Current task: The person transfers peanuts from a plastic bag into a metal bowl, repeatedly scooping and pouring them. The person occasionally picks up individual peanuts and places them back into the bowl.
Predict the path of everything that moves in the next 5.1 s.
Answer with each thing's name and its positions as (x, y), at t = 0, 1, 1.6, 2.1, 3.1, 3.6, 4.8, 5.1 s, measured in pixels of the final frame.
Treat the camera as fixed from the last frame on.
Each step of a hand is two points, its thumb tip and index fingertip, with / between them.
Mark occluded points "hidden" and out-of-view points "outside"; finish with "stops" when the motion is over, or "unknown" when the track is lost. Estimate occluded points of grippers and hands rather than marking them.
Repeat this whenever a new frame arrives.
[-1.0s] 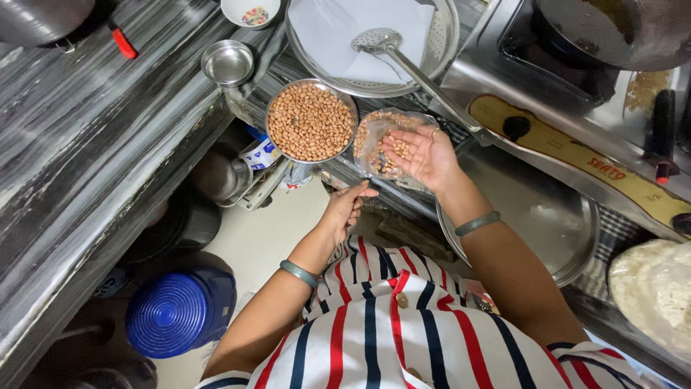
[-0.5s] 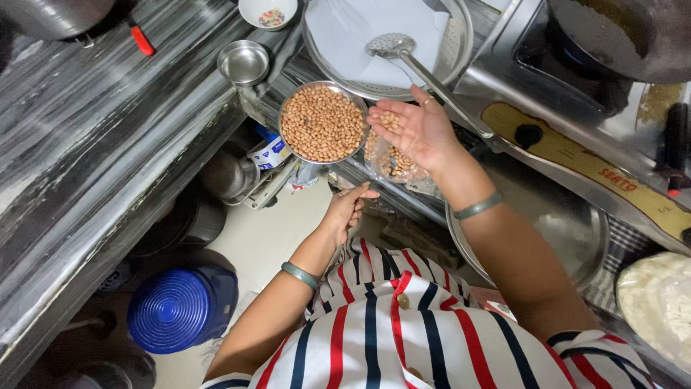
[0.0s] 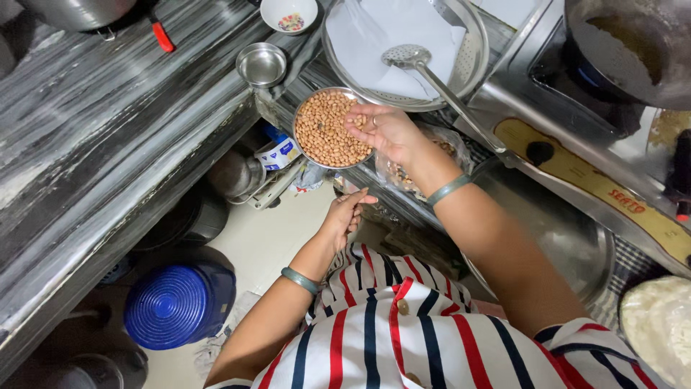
left hand: (364, 190)/(373, 202) (368, 190)/(376, 201) (362, 182)/(366, 193) (333, 134)/(328, 133) (362, 164)/(368, 183) (369, 173)/(368, 190) (371, 178)/(371, 196) (371, 178)/(372, 195)
right hand: (366, 123)/(353, 111) (401, 124)/(392, 112) (410, 158)/(403, 147) (431, 150)/(412, 136) (430, 168)/(414, 152) (440, 165)/(432, 162) (409, 163)/(406, 153) (427, 142)/(427, 141)

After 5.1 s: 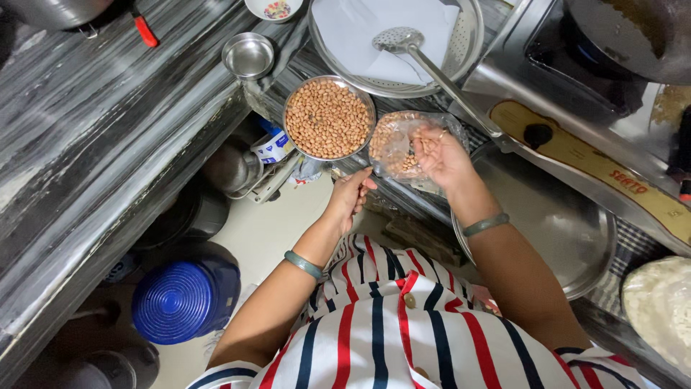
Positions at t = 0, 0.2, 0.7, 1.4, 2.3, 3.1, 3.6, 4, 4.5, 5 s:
handful of peanuts: (423, 142) (419, 143) (423, 148) (371, 109) hidden hidden hidden hidden hidden hidden
left hand: (368, 170)/(370, 187) (367, 170)/(369, 187) (363, 170)/(366, 187) (354, 171)/(360, 187) (347, 174)/(355, 189) (337, 164)/(353, 179) (336, 171)/(349, 183) (339, 170)/(350, 183) (336, 166)/(355, 181) (341, 168)/(358, 184)
right hand: (423, 130)/(423, 129) (428, 129)/(423, 133) (446, 127)/(414, 125) (383, 74)/(355, 90) (353, 148)/(350, 141) (344, 145)/(338, 138) (348, 143)/(336, 144) (347, 146)/(333, 143) (349, 152)/(344, 150) (364, 125)/(355, 121)

